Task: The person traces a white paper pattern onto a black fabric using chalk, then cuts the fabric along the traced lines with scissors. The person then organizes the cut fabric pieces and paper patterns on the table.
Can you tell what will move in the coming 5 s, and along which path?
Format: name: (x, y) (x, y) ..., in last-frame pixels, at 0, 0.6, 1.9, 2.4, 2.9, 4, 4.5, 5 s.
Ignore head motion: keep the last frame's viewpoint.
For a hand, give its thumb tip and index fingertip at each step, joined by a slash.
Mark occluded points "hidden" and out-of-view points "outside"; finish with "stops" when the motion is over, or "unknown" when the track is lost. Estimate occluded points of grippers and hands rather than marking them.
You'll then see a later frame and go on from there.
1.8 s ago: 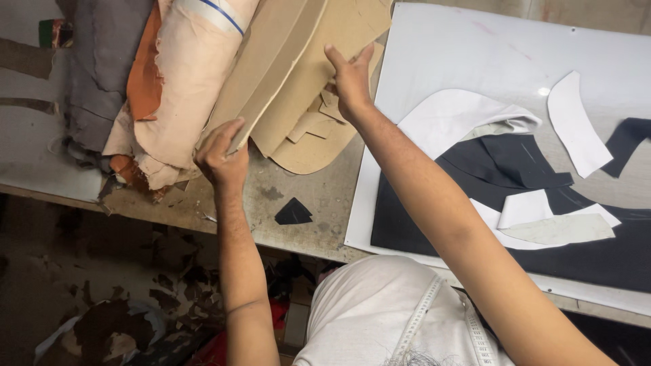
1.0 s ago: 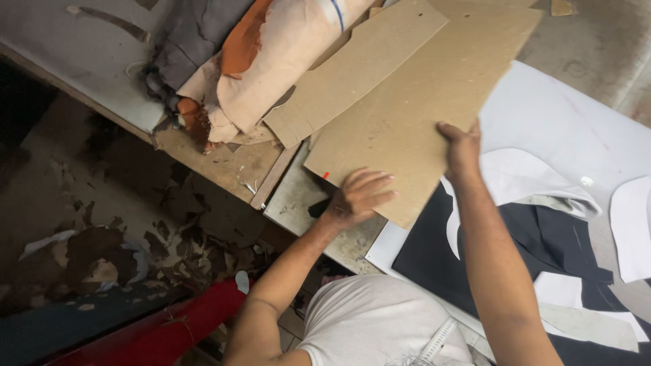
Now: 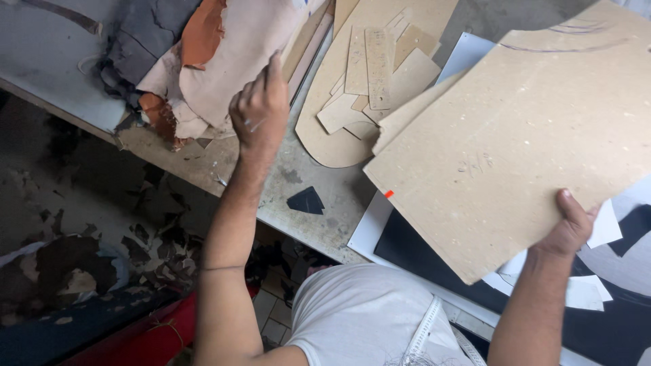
large cardboard pattern with red mark: (519, 142) (394, 101) (464, 163) (486, 136) stops
long cardboard pattern: (297, 46) (451, 80) (440, 193) (398, 205) (398, 205) hidden hidden hidden
rounded cardboard pattern stacked with small templates: (371, 81) (326, 86) (447, 103) (431, 123) stops
pink and orange leather roll: (229, 61) (229, 61) (229, 61) (234, 32) hidden (238, 72) (246, 63) (320, 72)
left hand: (275, 72)/(270, 53) (309, 136)/(299, 116) (315, 87)/(283, 43) (160, 85)/(163, 92) unknown
right hand: (558, 195)/(591, 172) (481, 110)/(504, 82) (505, 162)/(490, 140) (462, 169)/(488, 145) (370, 177)/(364, 159) (267, 210)/(246, 182) (382, 259)/(374, 243) (443, 295)/(439, 284)

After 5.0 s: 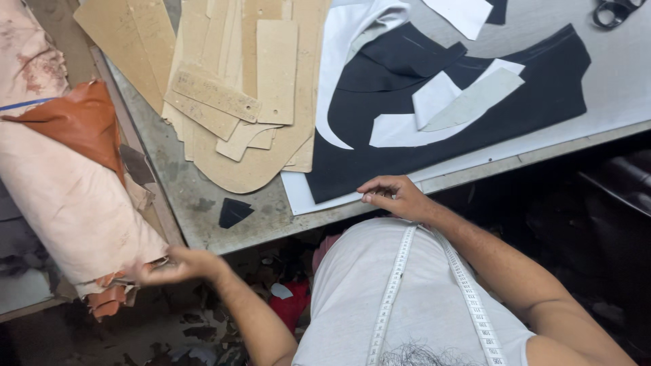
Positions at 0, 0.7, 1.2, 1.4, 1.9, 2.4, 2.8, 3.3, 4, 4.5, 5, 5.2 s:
pink and orange leather roll: (61, 163) (310, 127) stops
large curved white scrap: (346, 30) (346, 30) outside outside outside outside outside outside outside outside hidden hidden
bunch of white strips: (448, 110) (448, 110) (448, 110) (448, 110) (448, 110) (446, 110) (457, 121) (489, 140) (506, 109) (516, 19) (497, 44) (460, 103)
left hand: (163, 250)/(142, 259) (427, 79)/(427, 65) outside outside (514, 68)/(513, 41) (476, 99)/(469, 98) (545, 113)/(546, 77) (596, 90)/(604, 74) (624, 86)/(627, 78) outside outside (644, 48)/(625, 29)
right hand: (369, 198)/(362, 192) (542, 185)/(533, 177) (578, 161)/(568, 154) (587, 150)/(577, 142) (634, 85)/(637, 73) (576, 55)/(584, 45) (611, 92)/(610, 85) outside outside outside outside outside

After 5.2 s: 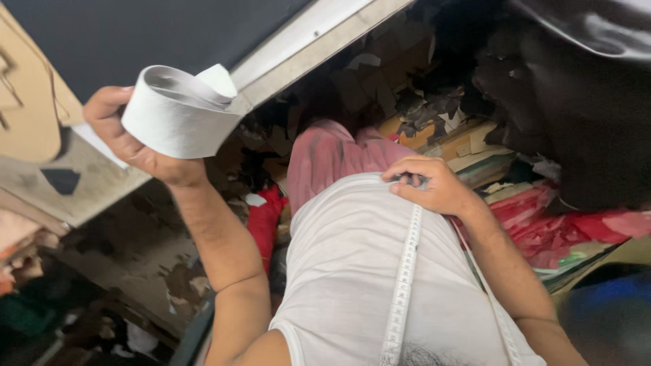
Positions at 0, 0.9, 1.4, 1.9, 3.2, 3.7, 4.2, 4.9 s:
bunch of white strips: (181, 114) (193, 176) (179, 249) (214, 191) hidden hidden hidden (192, 6)
small white scrap: (255, 199) (255, 199) (255, 199) (255, 199) (255, 199) (293, 234) (264, 256) (221, 189)
left hand: (169, 109)/(131, 96) (158, 190)/(141, 187) (151, 265)/(141, 268) (169, 236)/(159, 234) (329, 229)/(324, 226) (312, 232)/(312, 230) (262, 267)/(260, 263) (181, 246)/(181, 235)
right hand: (393, 189)/(386, 177) (406, 156)/(395, 147) (408, 124)/(399, 114) (346, 137)/(337, 127) unknown

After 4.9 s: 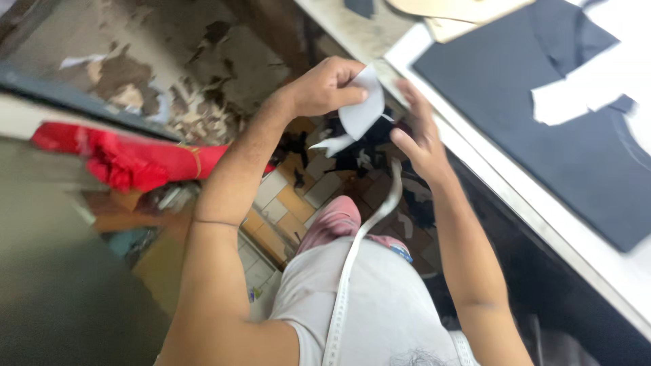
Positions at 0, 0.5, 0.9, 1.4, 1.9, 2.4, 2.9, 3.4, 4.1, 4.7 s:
bunch of white strips: (590, 86) (590, 86) (590, 86) outside outside outside outside stops
small white scrap: (361, 107) (414, 133) outside stops
curved black fabric scrap: (575, 36) (575, 36) (575, 36) (575, 36) (575, 36) (646, 140) outside outside outside (625, 177)
left hand: (357, 91)/(366, 87) (410, 102)/(411, 97) (513, 131)/(506, 124) outside unknown
right hand: (396, 135)/(404, 97) (480, 175)/(479, 160) (632, 298)/(635, 289) outside outside outside outside outside outside outside

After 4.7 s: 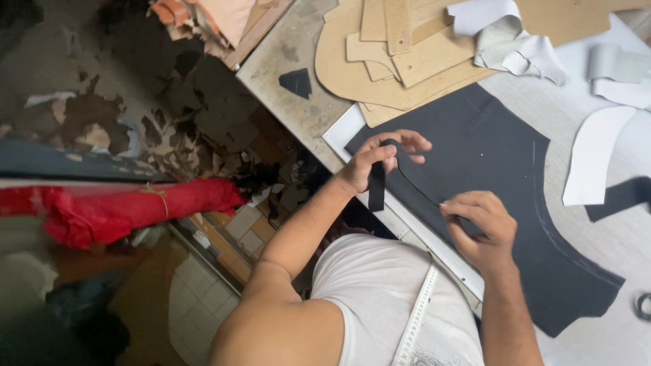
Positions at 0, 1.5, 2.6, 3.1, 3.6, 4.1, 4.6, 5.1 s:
large curved white scrap: (517, 51) (517, 51) (517, 51) (517, 81) (468, 135) stops
bunch of white strips: (620, 76) (620, 76) (620, 76) (620, 76) (620, 76) (588, 88) (570, 129) (551, 183)
curved black fabric scrap: (397, 173) (333, 69) stops
black fabric panel with chalk lines: (483, 178) (414, 178) outside outside stops
curved white paper pattern: (595, 155) (595, 155) (595, 155) (587, 184) (551, 175) stops
tailor's scissors: (644, 304) (644, 304) (644, 304) (644, 304) (644, 304) (644, 304) (644, 304) (641, 285)
left hand: (388, 152)/(414, 151) (459, 135)/(455, 125) outside (501, 99)/(528, 70) (539, 117)/(568, 94) (548, 83)/(583, 53) (547, 135)/(570, 115) (568, 132)/(609, 111)
right hand: (444, 212)/(441, 206) (456, 233)/(496, 226) outside (554, 144)/(568, 125) (553, 117)/(568, 96) (601, 100)/outside (606, 137)/(622, 121) (634, 276)/outside

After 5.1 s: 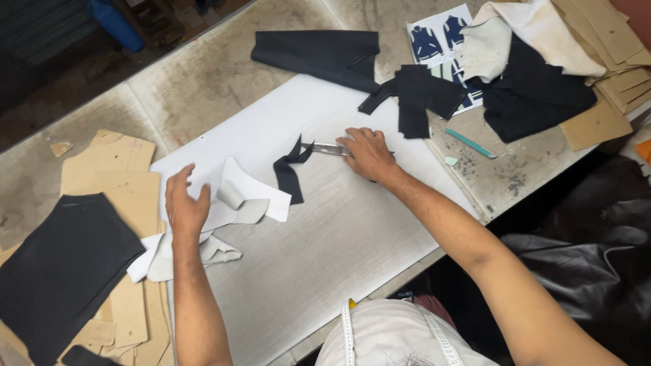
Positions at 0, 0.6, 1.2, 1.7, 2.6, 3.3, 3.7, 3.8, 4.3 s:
tailor's scissors: (348, 153) (466, 126) (505, 114) stops
folded black fabric piece: (320, 56) (352, 50) (397, 97) (372, 109) (350, 127) (369, 129) stops
bundle of white and black cut strips: hidden hidden hidden hidden hidden (352, 129) (337, 128) (319, 131) (361, 167)
left hand: (211, 188)/(197, 166) (337, 63)/(310, 69) (361, 134)/(334, 110) (330, 134)/(330, 129) (308, 157)/(290, 137) (336, 157)/(328, 145) (330, 148)/(326, 147) (311, 151)/(311, 150) (339, 173)/(345, 164)
right hand: (338, 158)/(331, 142) (474, 127)/(473, 110) (439, 120)/(435, 104) (371, 137)/(372, 116) (390, 124)/(386, 109) (431, 129)/(429, 110) (394, 156)/(386, 145) (391, 154)/(384, 144) (381, 138)/(362, 135)

